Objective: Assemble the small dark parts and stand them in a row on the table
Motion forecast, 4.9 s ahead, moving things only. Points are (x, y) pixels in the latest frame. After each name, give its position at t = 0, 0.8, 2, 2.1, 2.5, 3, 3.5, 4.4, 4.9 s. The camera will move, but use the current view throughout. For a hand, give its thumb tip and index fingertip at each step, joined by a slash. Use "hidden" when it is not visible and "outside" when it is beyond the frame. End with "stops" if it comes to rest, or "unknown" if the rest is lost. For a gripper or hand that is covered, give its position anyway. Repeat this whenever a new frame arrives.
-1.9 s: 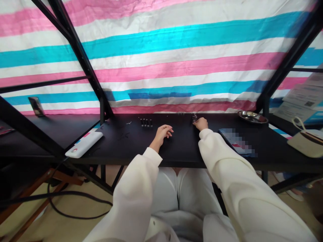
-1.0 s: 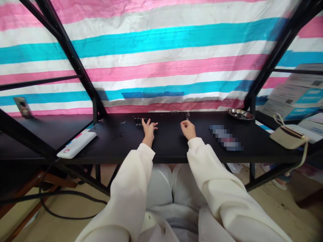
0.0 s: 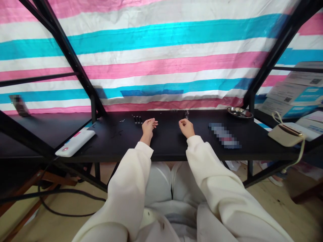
small dark cylindrical part with silver tip: (153, 123) (170, 125) (169, 129) (169, 128) (183, 120) (185, 118) stops
left hand: (155, 119)/(154, 119) (167, 126)/(166, 124) (169, 128)/(168, 128) (168, 128)/(168, 128) (163, 124)/(163, 124) (164, 124)/(164, 125) (164, 124)/(164, 125) (160, 123)/(158, 121) (150, 121)/(137, 117)
right hand: (180, 123)/(179, 123) (174, 124)/(174, 125) (170, 131)/(169, 131) (170, 131)/(169, 130) (182, 120)/(183, 121) (183, 120)/(184, 120) (185, 121)/(186, 120) (187, 122)/(189, 121) (176, 120)/(175, 124)

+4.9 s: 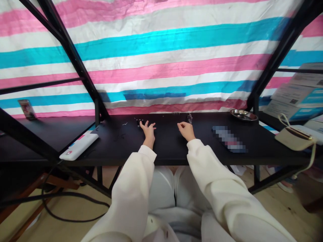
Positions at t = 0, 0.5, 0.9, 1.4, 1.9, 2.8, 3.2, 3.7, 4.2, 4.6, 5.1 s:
small dark cylindrical part with silver tip: (143, 124) (143, 124) (143, 124) (165, 127) (171, 128) (172, 127) (173, 126) (173, 127) (175, 126) (172, 128) (171, 130)
left hand: (153, 124)/(140, 120) (154, 122)/(139, 119) (154, 123)/(140, 118) (166, 128)/(168, 119) (168, 128)/(169, 125) (168, 127)/(168, 126) (168, 127)/(167, 127) (169, 128)/(168, 127) (167, 127)/(167, 127) (167, 127)/(166, 127) (170, 131)/(169, 130)
right hand: (179, 123)/(178, 126) (177, 126)/(177, 130) (178, 127)/(177, 130) (177, 124)/(177, 126) (175, 127)/(175, 126) (175, 126)/(176, 125) (176, 125)/(177, 125) (175, 126)/(176, 126) (177, 125)/(178, 125) (174, 129)/(174, 129) (172, 132)/(171, 132)

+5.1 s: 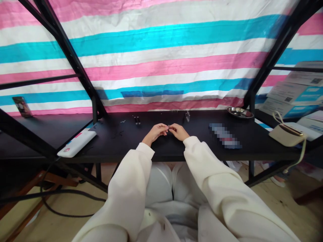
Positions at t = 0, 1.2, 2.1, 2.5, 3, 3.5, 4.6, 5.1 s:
small dark cylindrical part with silver tip: (169, 128) (185, 120) (188, 120) stops
small dark cylindrical part with silver tip: (139, 121) (139, 121) (139, 121) (139, 121) hidden hidden hidden (151, 123)
left hand: (168, 128)/(167, 128) (161, 123)/(160, 123) (157, 122)/(155, 120) (148, 122)/(134, 119) (149, 120)/(133, 118) (150, 121)/(135, 116) (151, 121)/(142, 113) (148, 123)/(146, 117)
right hand: (170, 130)/(169, 129) (184, 121)/(184, 121) (186, 124)/(190, 123) (174, 123)/(175, 127) (173, 125)/(174, 129) (173, 125)/(174, 129) (164, 125)/(163, 122) (153, 124)/(152, 123)

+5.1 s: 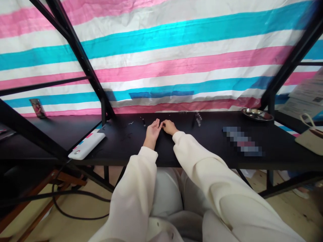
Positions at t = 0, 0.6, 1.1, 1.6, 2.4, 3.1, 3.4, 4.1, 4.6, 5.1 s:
small dark cylindrical part with silver tip: (161, 125) (175, 128) (178, 130) (179, 133) (196, 124) (197, 124) (200, 124) stops
small dark cylindrical part with silver tip: (144, 123) (144, 123) (144, 123) (144, 123) (144, 123) (144, 123) (144, 123) (144, 123) (144, 123) (152, 124)
left hand: (157, 125)/(155, 119) (172, 127)/(171, 126) (176, 131)/(175, 129) (177, 132)/(177, 131) (172, 127)/(173, 128) (172, 128)/(173, 128) (172, 127)/(173, 128) (172, 127)/(173, 128) (150, 127)/(138, 125) (148, 124)/(147, 115)
right hand: (162, 126)/(161, 125) (178, 130)/(177, 130) (177, 130)/(176, 130) (176, 135)/(178, 136) (194, 124)/(194, 126) (193, 125)/(194, 126) (197, 126)/(197, 125) (200, 127)/(200, 127) stops

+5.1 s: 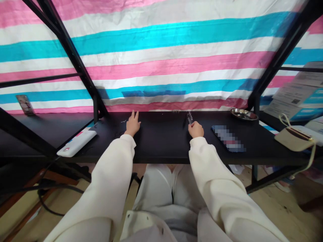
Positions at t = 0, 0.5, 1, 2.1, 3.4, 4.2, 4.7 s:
small dark cylindrical part with silver tip: (144, 123) (150, 124) (167, 125) (170, 127) (168, 128) (182, 125) (185, 126)
left hand: (140, 123)/(139, 114) (150, 122)/(151, 123) (165, 124)/(165, 123) (167, 126)/(166, 125) (168, 126)/(167, 126) (164, 123)/(166, 126) (166, 125)/(167, 128)
right hand: (190, 126)/(191, 126) (189, 123)/(189, 125) (171, 123)/(171, 124) (172, 123)/(173, 125) (169, 127)/(171, 129) (180, 125)/(182, 127) (183, 126)/(184, 127)

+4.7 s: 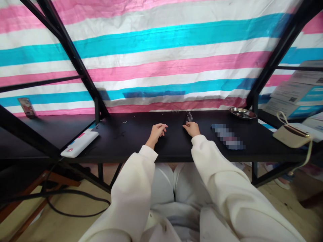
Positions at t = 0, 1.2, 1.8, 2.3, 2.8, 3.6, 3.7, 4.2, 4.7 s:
thin black rod: hidden (185, 121) (185, 121) (185, 121) (185, 121) (176, 122) stops
left hand: (166, 125)/(167, 127) (166, 130)/(168, 130) (168, 132)/(172, 127) (178, 129)/(183, 119) (182, 128)/(184, 122) (172, 123)/(172, 122) stops
right hand: (183, 126)/(184, 127) (189, 128)/(193, 125) (190, 128)/(192, 127) (190, 128)/(192, 127) (190, 127)/(192, 126) (183, 128)/(182, 128) (183, 128)/(181, 129) (182, 128)/(182, 129) (181, 130)/(181, 131)

